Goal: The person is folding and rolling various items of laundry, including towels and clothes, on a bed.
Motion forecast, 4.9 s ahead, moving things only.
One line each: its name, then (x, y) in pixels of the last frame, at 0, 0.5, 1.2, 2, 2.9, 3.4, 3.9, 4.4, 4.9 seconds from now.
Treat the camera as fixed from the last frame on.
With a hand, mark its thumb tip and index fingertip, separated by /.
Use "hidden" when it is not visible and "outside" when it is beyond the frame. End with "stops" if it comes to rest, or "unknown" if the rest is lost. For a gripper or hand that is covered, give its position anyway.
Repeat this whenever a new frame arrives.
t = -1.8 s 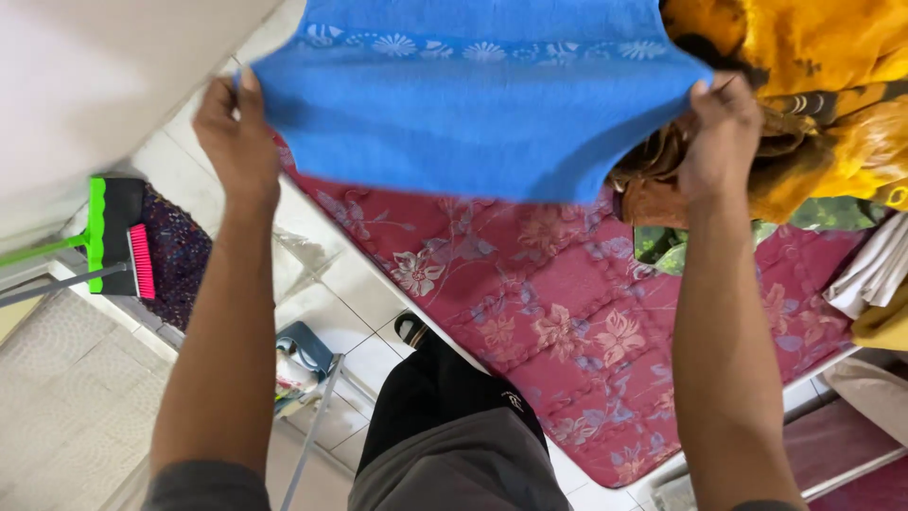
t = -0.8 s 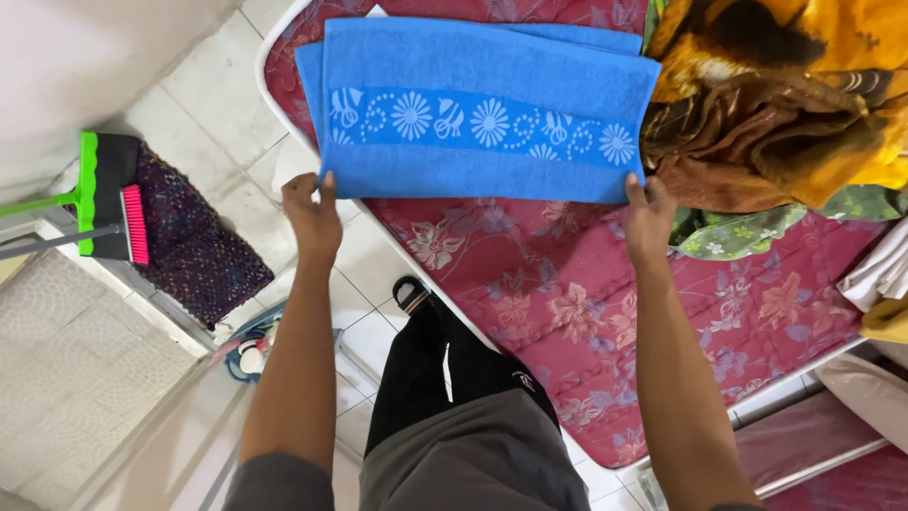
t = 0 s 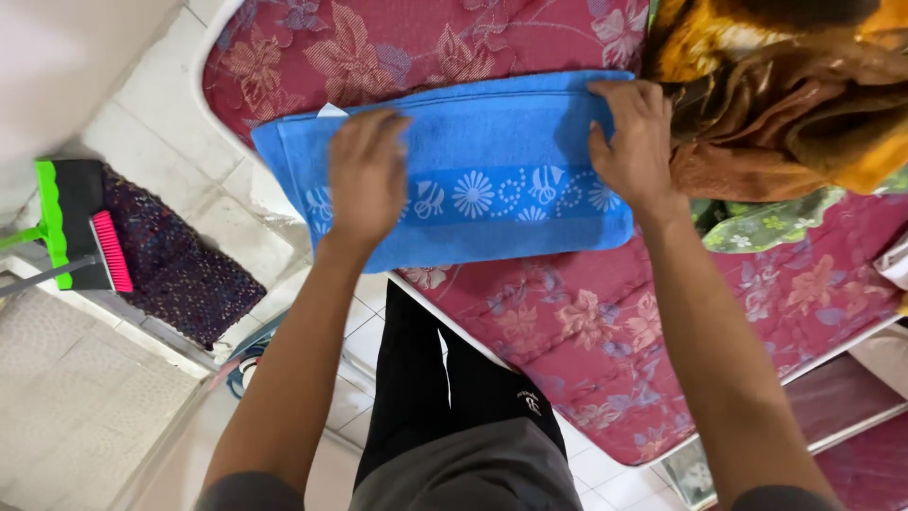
light blue floral towel: (461, 173) (449, 146) (456, 131) (454, 145) (469, 127) (474, 129) (453, 157) (435, 148) (444, 139)
left hand: (402, 149)/(403, 119) (421, 110)/(401, 101) (395, 76)/(377, 82) (319, 113)/(300, 125) (332, 121)/(294, 123) (324, 161)/(315, 173) (377, 170)/(338, 132) (427, 141)/(401, 91) (321, 105)/(290, 60)
right hand: (600, 126)/(596, 95) (599, 102)/(607, 85) (612, 45)/(615, 40) (506, 65)/(520, 57) (404, 173)/(402, 122) (573, 167)/(608, 123) (541, 180)/(568, 125) (456, 105)/(462, 39) (557, 86)/(564, 38)

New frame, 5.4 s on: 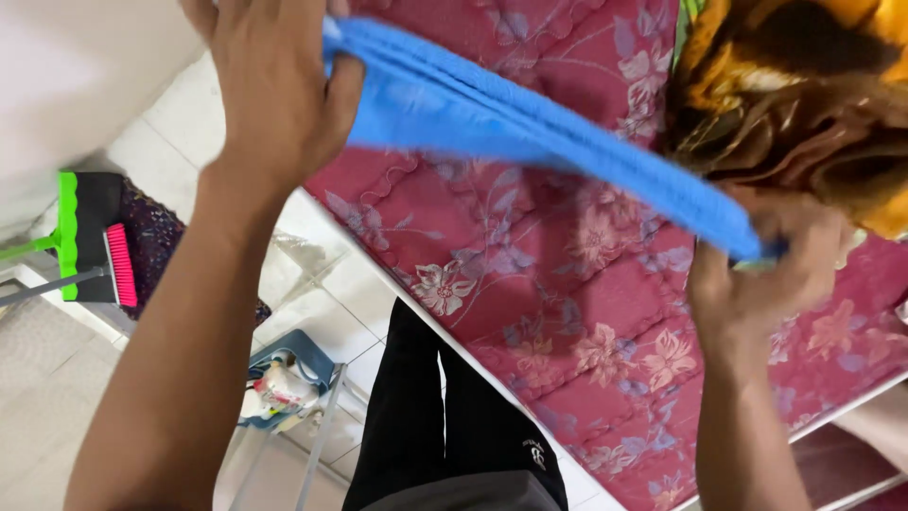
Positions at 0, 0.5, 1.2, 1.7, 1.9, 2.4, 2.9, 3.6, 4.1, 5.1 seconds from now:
light blue floral towel: (532, 125) (509, 122) (487, 118) (488, 118) (492, 126) (485, 145) (490, 128) (490, 136) (496, 154) (490, 180)
right hand: (725, 203)/(752, 221) (430, 387)/(414, 359) (570, 214)/(595, 203) outside outside (491, 14)/outside (516, 2)/outside (506, 133)/(540, 74) (542, 283)/(560, 239) (578, 224)/(574, 219)

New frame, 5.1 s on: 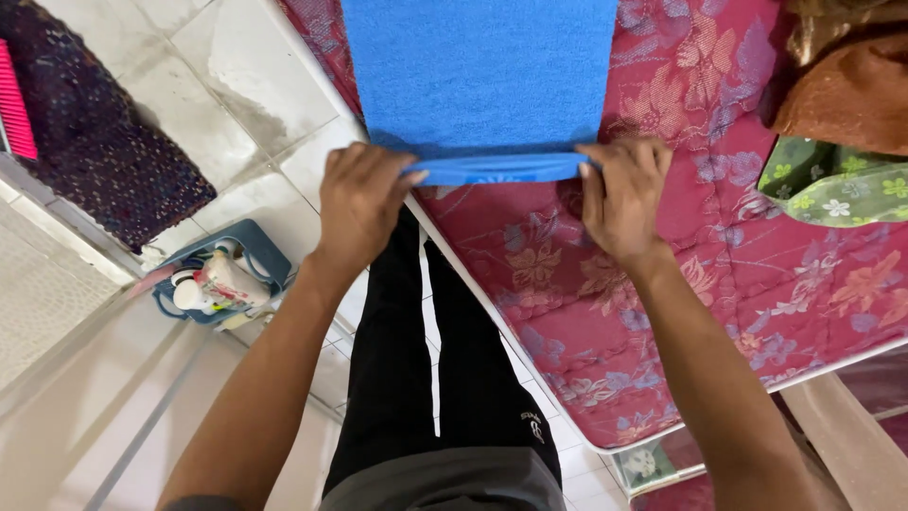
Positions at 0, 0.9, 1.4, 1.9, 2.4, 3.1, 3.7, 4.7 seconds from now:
light blue floral towel: (482, 85) (481, 73) (493, 67) (498, 68) (505, 105) (489, 103) (492, 93) (502, 74)
left hand: (419, 177)/(411, 166) (427, 148)/(420, 129) (444, 135)/(449, 116) (497, 189)/(455, 121) (483, 206)/(453, 171) (485, 203)/(475, 161) (487, 187)/(468, 131) (496, 131)/(482, 79)
right hand: (583, 160)/(581, 153) (558, 137)/(560, 117) (552, 127)/(549, 121) (560, 125)/(558, 93) (570, 169)/(564, 163) (513, 183)/(512, 159) (491, 162)/(527, 113) (507, 149)/(558, 77)

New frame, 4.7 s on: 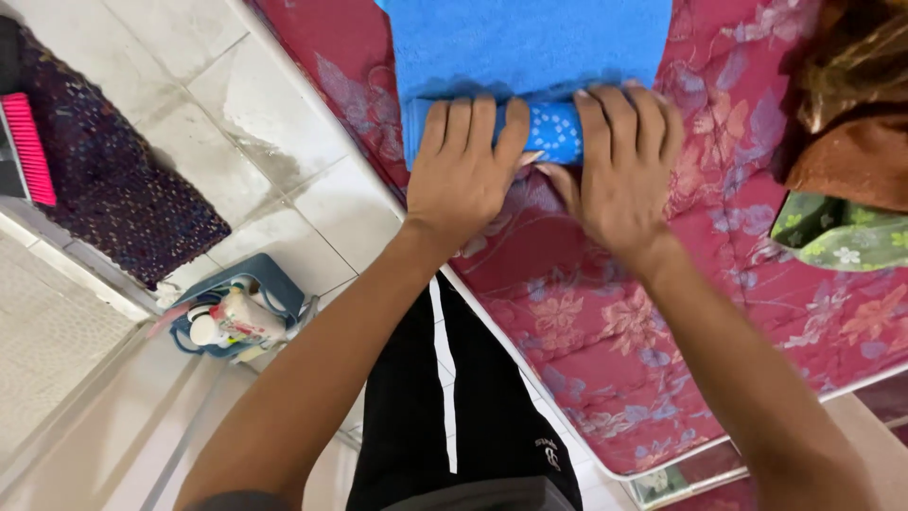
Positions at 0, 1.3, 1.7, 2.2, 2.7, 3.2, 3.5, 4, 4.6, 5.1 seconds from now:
light blue floral towel: (528, 92) (535, 52) (545, 54) (552, 61) (546, 69) (547, 63) (546, 53) (545, 42) (542, 295) outside
left hand: (524, 147)/(512, 98) (538, 129)/(505, 56) (565, 91)/(517, 63) (567, 143)/(511, 56) (558, 124)/(474, 53) (559, 59)/outside (589, 96)/outside (573, 121)/(515, 2) (466, 345)/(458, 273) outside
right hand: (532, 165)/(584, 96) (536, 136)/(574, 54) (541, 138)/(592, 47) (554, 133)/(619, 39) (546, 133)/(606, 35) (555, 123)/outside (550, 103)/outside (567, 102)/(596, 4) (587, 294)/(642, 237) outside

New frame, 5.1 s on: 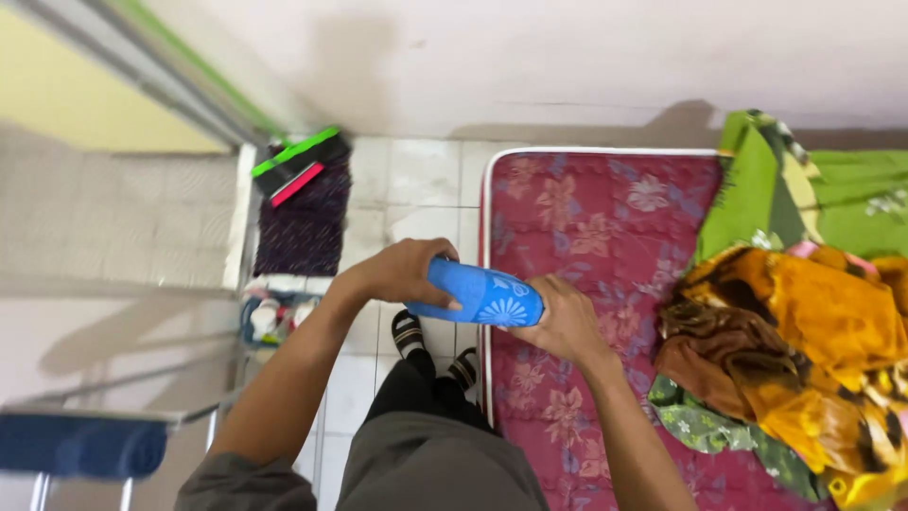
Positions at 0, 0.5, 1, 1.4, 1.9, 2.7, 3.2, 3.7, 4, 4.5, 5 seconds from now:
light blue floral towel: (475, 295) (318, 357) (134, 483) outside outside outside outside (7, 507) outside (9, 508) (19, 498)
left hand: (451, 309)/(451, 264) (268, 323)/(243, 302) (96, 454)/(112, 413) outside/(25, 480) outside outside (133, 485)/(107, 490) (18, 507)/(65, 501) (3, 499)/(67, 466) outside/(62, 463) outside/(38, 467)
right hand: (505, 327)/(523, 288) (355, 383)/(377, 349) (216, 494)/(229, 449) outside/(149, 499) outside/(128, 480) outside outside outside/(149, 460) outside/(99, 461) outside/(141, 460) (96, 499)/(155, 457)

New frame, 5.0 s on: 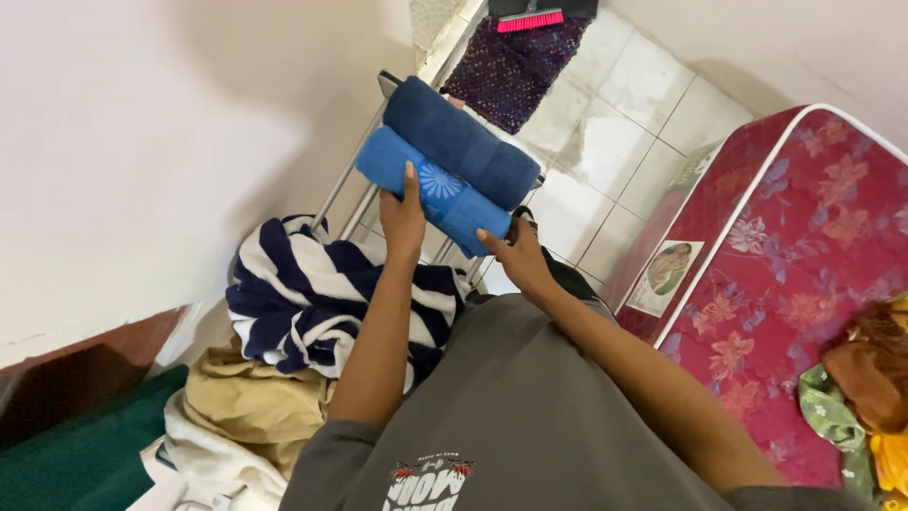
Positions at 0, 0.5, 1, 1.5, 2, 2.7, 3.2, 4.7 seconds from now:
light blue floral towel: (434, 192) (429, 171) (426, 155) stops
tan towel: (255, 402) (255, 402) (255, 402) (255, 402) (286, 417) (201, 502) (304, 431) outside
left hand: (409, 167)/(401, 171) (414, 182)/(381, 184) (487, 275)/(479, 266) (442, 371)/(434, 367) (316, 410)/(288, 411) (253, 440)/(213, 433) (324, 381)/(295, 375) (250, 508)/(264, 479)
right hand: (480, 232)/(498, 223) (476, 231)/(491, 217) (512, 273)/(505, 272) (551, 277)/(546, 277) (385, 340)/(389, 331) (375, 321)/(377, 311) (430, 322)/(446, 276) (513, 360)/(504, 326)

